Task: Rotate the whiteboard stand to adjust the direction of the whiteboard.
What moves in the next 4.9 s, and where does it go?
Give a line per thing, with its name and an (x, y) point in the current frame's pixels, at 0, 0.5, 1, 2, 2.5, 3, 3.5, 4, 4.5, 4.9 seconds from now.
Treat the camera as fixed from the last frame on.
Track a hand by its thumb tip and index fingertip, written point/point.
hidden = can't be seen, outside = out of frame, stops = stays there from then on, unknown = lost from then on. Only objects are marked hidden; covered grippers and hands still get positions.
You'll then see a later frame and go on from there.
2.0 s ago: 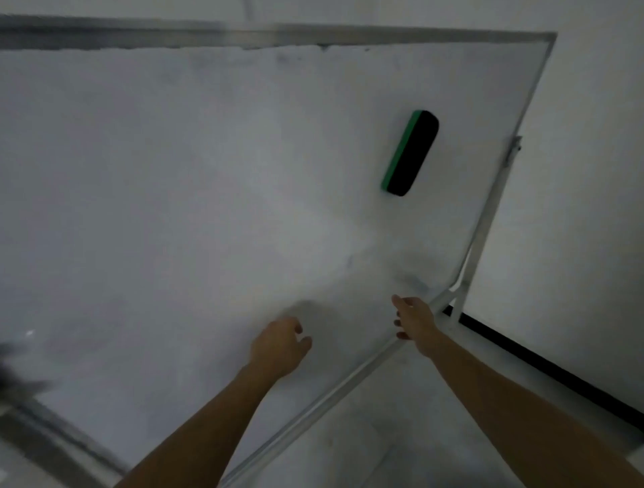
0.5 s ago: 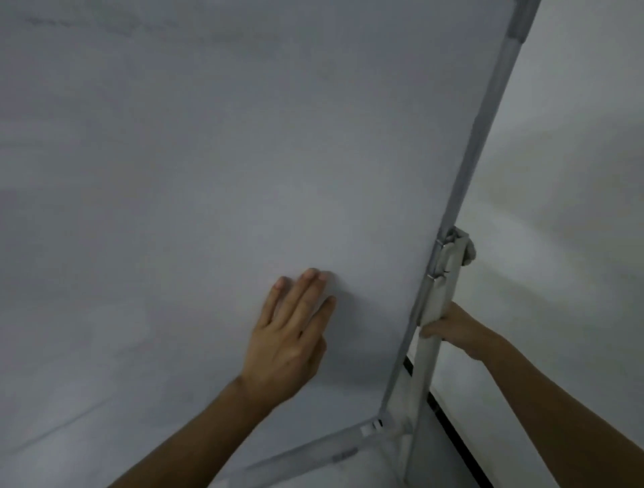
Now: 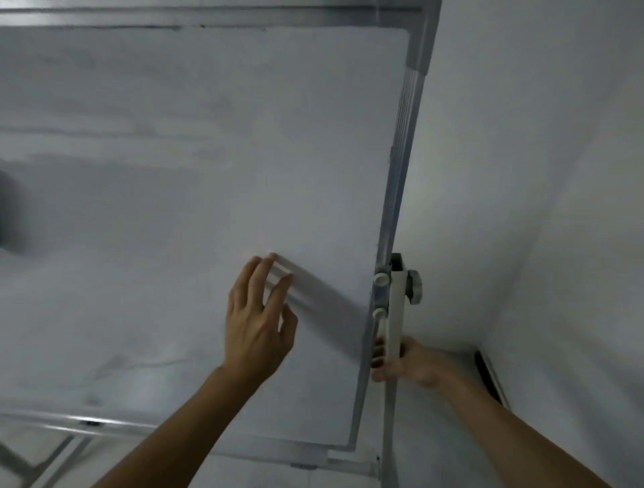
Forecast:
whiteboard on wheeled stand: (191, 241) outside outside outside outside outside outside outside outside outside
left hand: (288, 304)/(287, 278) (85, 218)/(45, 205) outside outside outside outside outside outside outside outside
right hand: (375, 385)/(372, 357) (187, 357)/(204, 338) (39, 324)/(55, 304) outside outside outside outside outside outside outside

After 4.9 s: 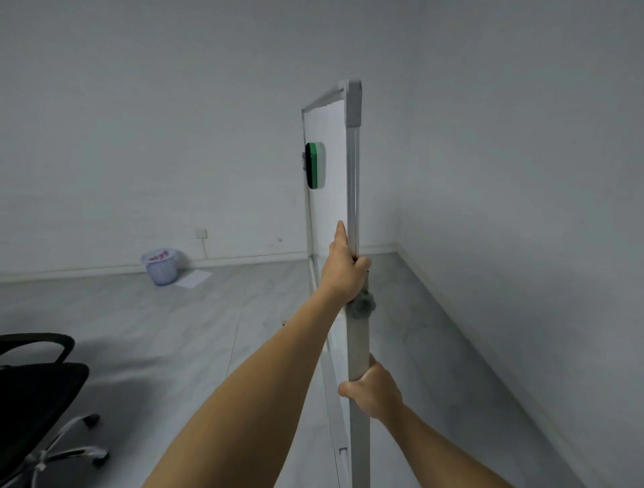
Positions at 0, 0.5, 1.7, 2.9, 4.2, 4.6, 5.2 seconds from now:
whiteboard on wheeled stand: (327, 226) (328, 202) (357, 178) (341, 173) (353, 171) (349, 169) (311, 176)
left hand: (363, 260)/(346, 216) (352, 222)/(343, 217) (397, 177)/(389, 175) (284, 179)/(282, 182) (301, 162)/(304, 159) (293, 163)/(295, 160) (249, 173)/(252, 170)
right hand: (337, 391)/(352, 372) (332, 307)/(345, 294) (383, 235)/(389, 232) (305, 201)/(311, 205) (320, 181)/(317, 189) (313, 180)/(313, 192) (283, 195)/(282, 206)

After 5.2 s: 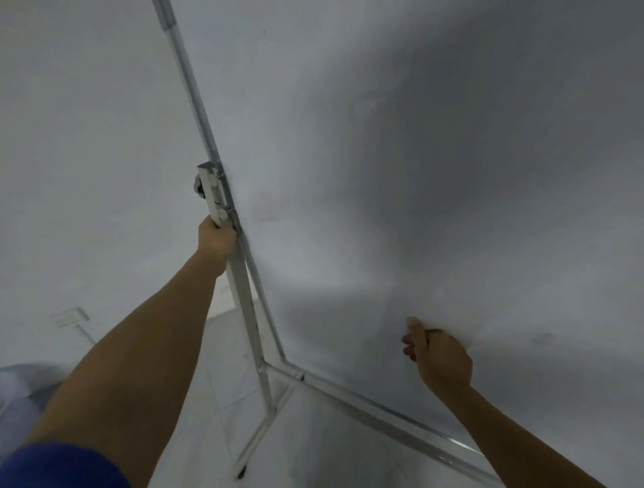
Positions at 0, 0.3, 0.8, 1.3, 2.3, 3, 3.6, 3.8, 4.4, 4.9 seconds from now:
whiteboard on wheeled stand: (443, 221) (426, 266) (432, 478) hidden (425, 273) (425, 273) outside outside outside (547, 211)
left hand: (231, 236)/(236, 224) (159, 310)/(165, 289) outside unknown
right hand: (415, 318)/(404, 345) (415, 401)/(398, 430) outside outside unknown

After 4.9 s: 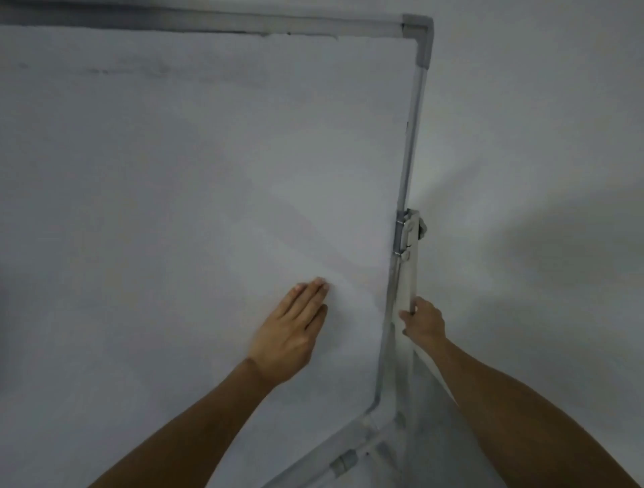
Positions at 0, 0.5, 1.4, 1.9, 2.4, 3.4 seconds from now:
whiteboard on wheeled stand: (196, 252) (163, 264) (60, 323) (60, 323) outside outside
left hand: (307, 324)/(316, 306) (276, 316)/(277, 298) outside unknown
right hand: (399, 313)/(407, 313) (357, 302)/(367, 303) outside outside outside outside

